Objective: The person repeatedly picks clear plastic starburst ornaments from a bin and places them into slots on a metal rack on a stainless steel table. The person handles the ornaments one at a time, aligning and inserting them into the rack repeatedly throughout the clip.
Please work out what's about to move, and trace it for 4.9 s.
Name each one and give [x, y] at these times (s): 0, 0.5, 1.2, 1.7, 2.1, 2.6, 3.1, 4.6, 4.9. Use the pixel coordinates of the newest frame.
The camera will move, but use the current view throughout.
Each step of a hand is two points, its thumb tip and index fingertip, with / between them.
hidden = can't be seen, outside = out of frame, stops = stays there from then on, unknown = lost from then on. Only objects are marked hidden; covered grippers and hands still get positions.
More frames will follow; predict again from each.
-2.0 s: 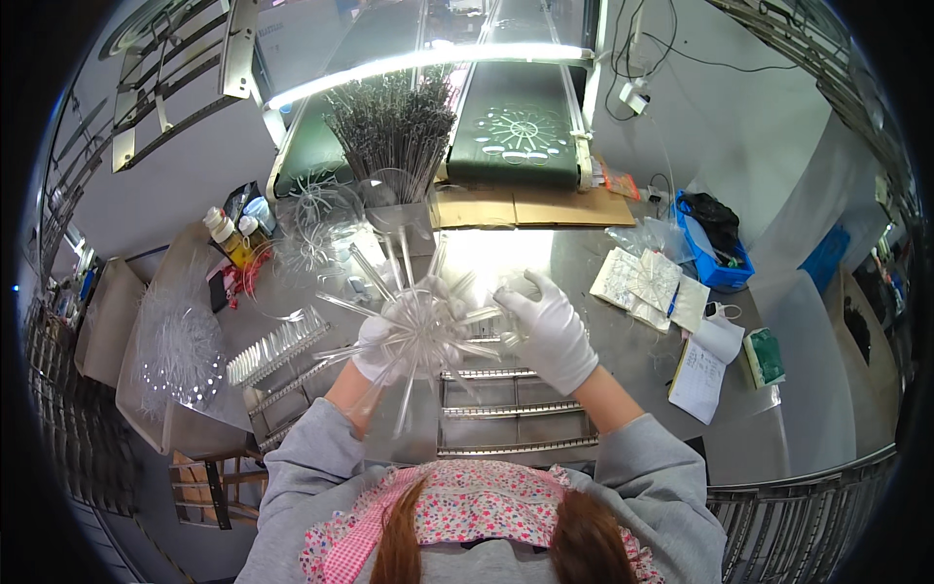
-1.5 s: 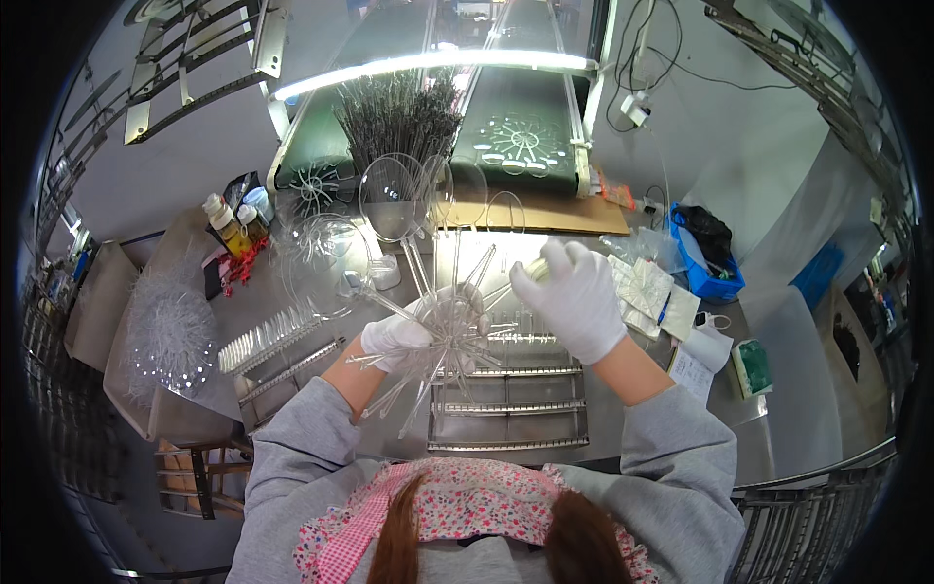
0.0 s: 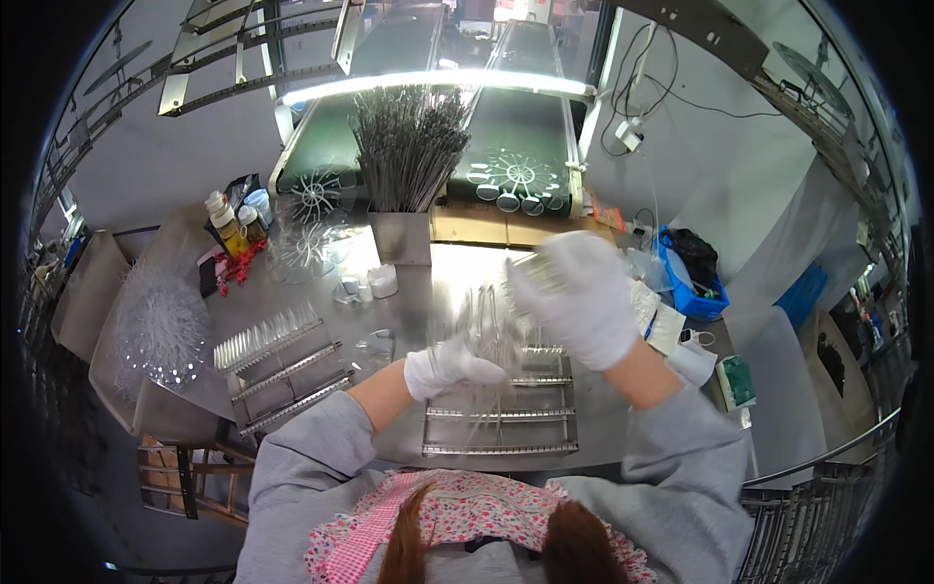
bunch of clear plastic starburst sprues: [487, 358] [552, 295] hidden hidden hidden hidden hidden hidden hidden
stack of clear plastic lenses: [537, 277] [542, 412] [584, 420] [483, 447] [441, 400] [452, 396] [490, 409] [513, 383] [513, 383]
left hand: [499, 383]/[516, 335] [565, 337]/[592, 318] [605, 441]/[600, 386] [465, 443]/[464, 404] [432, 413]/[392, 375] [440, 404]/[411, 374] [473, 419]/[453, 389] [349, 361]/[347, 356] [546, 418]/[549, 399]
right hand: [544, 292]/[522, 277] [550, 426]/[535, 398] [578, 425]/[607, 382] [479, 449]/[439, 421] [458, 396]/[449, 364] [448, 396]/[439, 369] [525, 423]/[522, 378] [576, 401]/[573, 359] [570, 414]/[570, 397]

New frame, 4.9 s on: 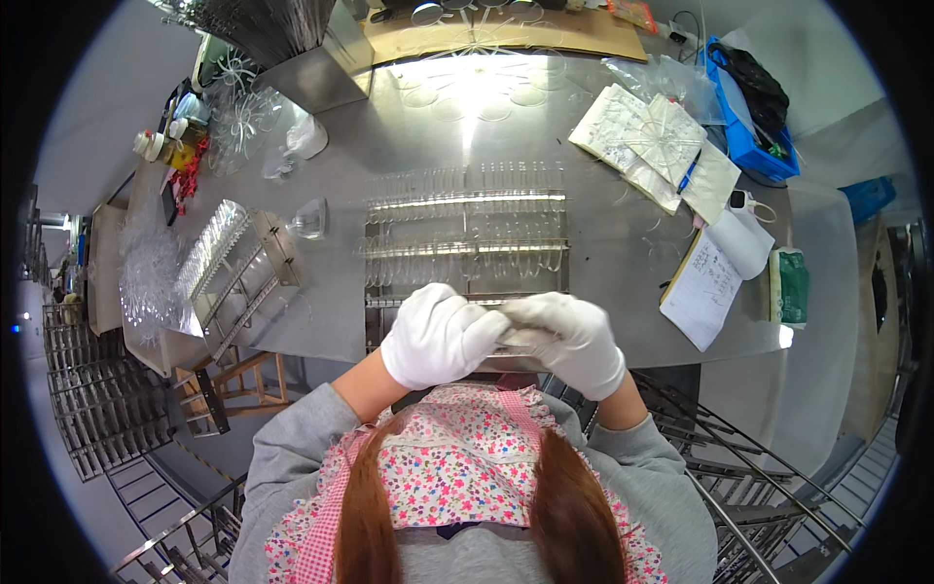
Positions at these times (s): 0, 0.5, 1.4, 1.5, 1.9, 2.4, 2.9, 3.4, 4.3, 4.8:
slotted metal rack: [467, 274] [467, 274] [467, 274] [467, 274] [467, 274] [467, 274] [467, 274] [468, 278] [482, 297] [494, 283]
left hand: [492, 329]/[494, 305] [452, 295]/[453, 234] [312, 317]/[299, 325] [290, 311]/[292, 321] [439, 278]/[436, 295] [456, 287]/[451, 226] [434, 287]/[424, 227] outside outside [151, 356]/[155, 354]
right hand: [517, 338]/[524, 308] [606, 240]/[603, 256] [571, 227]/[595, 255] [576, 221]/[594, 250] [549, 233]/[570, 261] [593, 248]/[598, 271] [562, 220]/[589, 249] [475, 362]/[517, 360] [496, 370]/[530, 366] [506, 302]/[515, 274]

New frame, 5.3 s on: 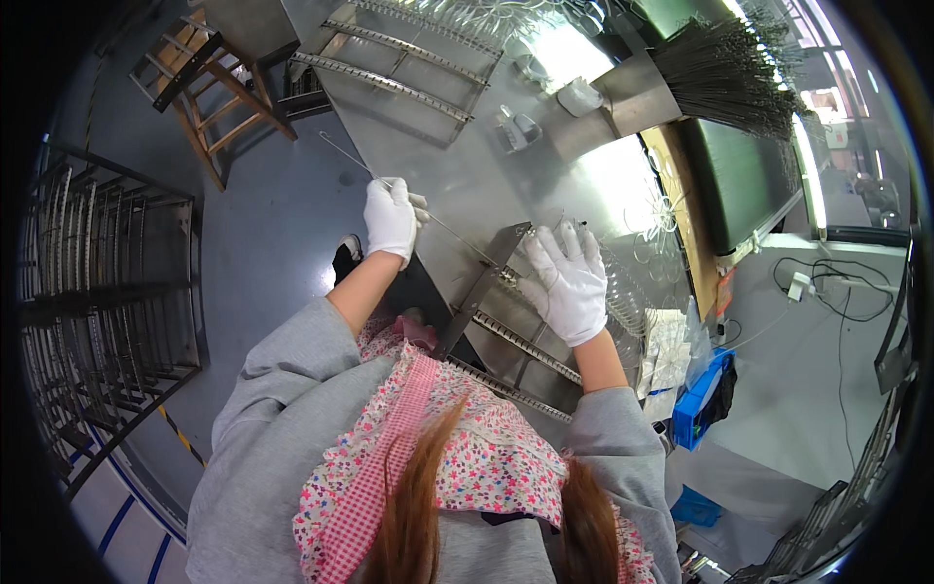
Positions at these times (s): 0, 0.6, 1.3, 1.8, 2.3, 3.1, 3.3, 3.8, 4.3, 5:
thin metal rod: [430, 216] [494, 265] [480, 250] [484, 261] [525, 277] [553, 284] [568, 299] [568, 299] hidden hidden
left hand: [397, 177]/[400, 182] [476, 229]/[476, 232] [422, 181]/[422, 186] [411, 178]/[411, 189] [446, 207]/[443, 218] [451, 202]/[440, 174] [480, 238]/[471, 194] [475, 233]/[474, 212] [443, 152]/[461, 119] [328, 89]/[338, 81]
right hand: [521, 283]/[534, 239] [517, 282]/[524, 244] [531, 276]/[540, 244] [571, 321]/[582, 291] [583, 326]/[595, 306] [613, 329]/[636, 316] [614, 326]/[635, 315] [625, 368]/[629, 370] [554, 159]/[564, 148] [543, 27]/[546, 31]

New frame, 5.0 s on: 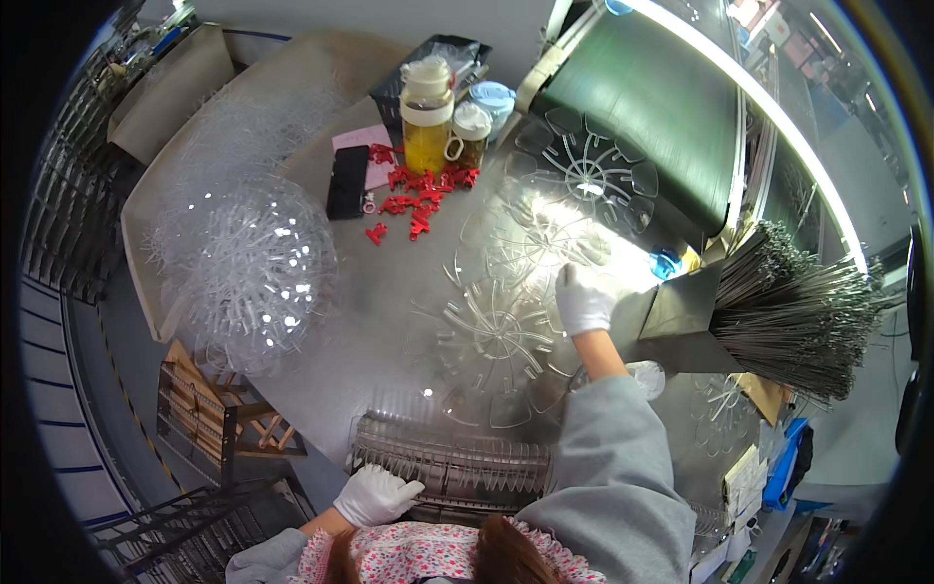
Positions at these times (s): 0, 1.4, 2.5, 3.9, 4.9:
loose bunch of clear plastic starburst sprues: [537, 263] [491, 306] [264, 242] hidden hidden
bunch of clear plastic starburst sprues: [726, 391] [726, 391] [726, 391] [726, 391] [769, 456]
left hand: [410, 500]/[414, 490] [414, 504]/[420, 493] [359, 476]/[361, 469] unknown
right hand: [564, 273]/[568, 272] [542, 314]/[548, 308] [290, 235]/[306, 227] [710, 572]/[711, 563] [785, 461]/[777, 451]

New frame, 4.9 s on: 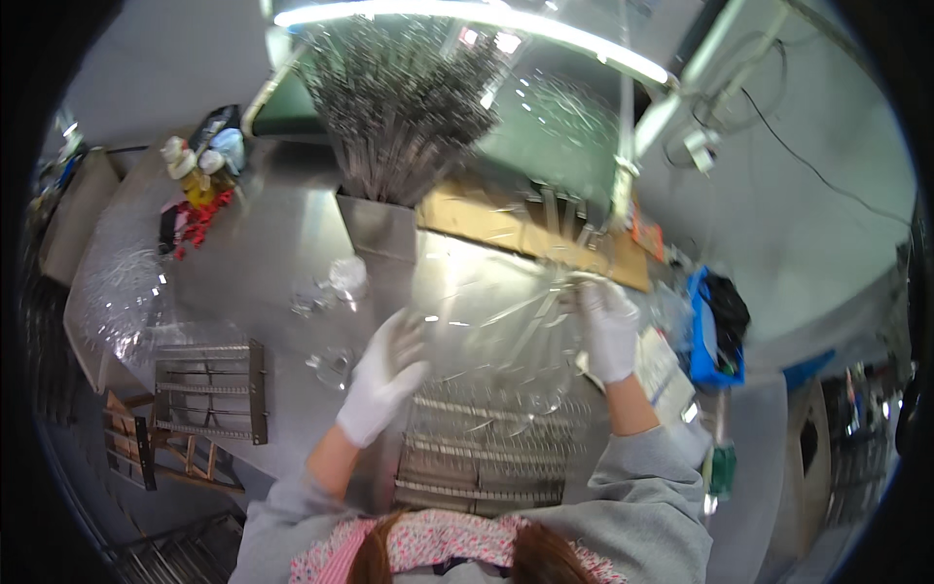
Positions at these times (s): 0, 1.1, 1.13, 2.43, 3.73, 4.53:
bunch of clear plastic starburst sprues: [547, 292] [368, 374] [383, 378] [260, 573] [322, 495] [331, 520]
stack of clear plastic lenses: hidden hidden hidden hidden [423, 458] [439, 501]
left hand: [427, 377]/[402, 317] [359, 448]/[401, 357] [359, 449]/[406, 355] [358, 497]/[281, 442] [310, 541]/[346, 487] [286, 571]/[371, 519]
right hand: [576, 286]/[562, 282] [656, 361]/[639, 358] [642, 375]/[620, 374] [361, 517]/[356, 475] [416, 456]/[405, 444] [420, 507]/[393, 525]

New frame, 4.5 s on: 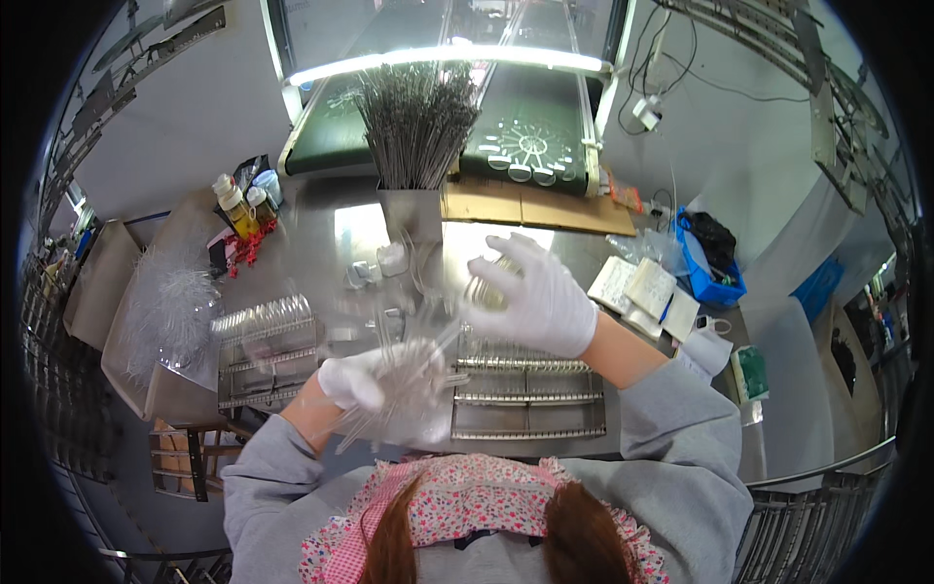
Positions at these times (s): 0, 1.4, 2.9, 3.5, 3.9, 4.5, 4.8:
bunch of clear plastic starburst sprues: [406, 385] [445, 281] hidden hidden hidden hidden hidden
stack of clear plastic lenses: [490, 286] [496, 392] [500, 432] [455, 402] [480, 404] [557, 439] [531, 403]
left hand: [367, 405]/[441, 366] [478, 321]/[489, 328] [497, 446]/[492, 407] [464, 420]/[425, 388] [460, 419]/[425, 382] [556, 441]/[555, 411] [503, 432]/[510, 386]
right hand: [479, 313]/[462, 304] [470, 425]/[468, 378] [509, 437]/[468, 421] [463, 417]/[455, 383] [527, 425]/[523, 388] [552, 464]/[538, 417] [545, 418]/[546, 383]

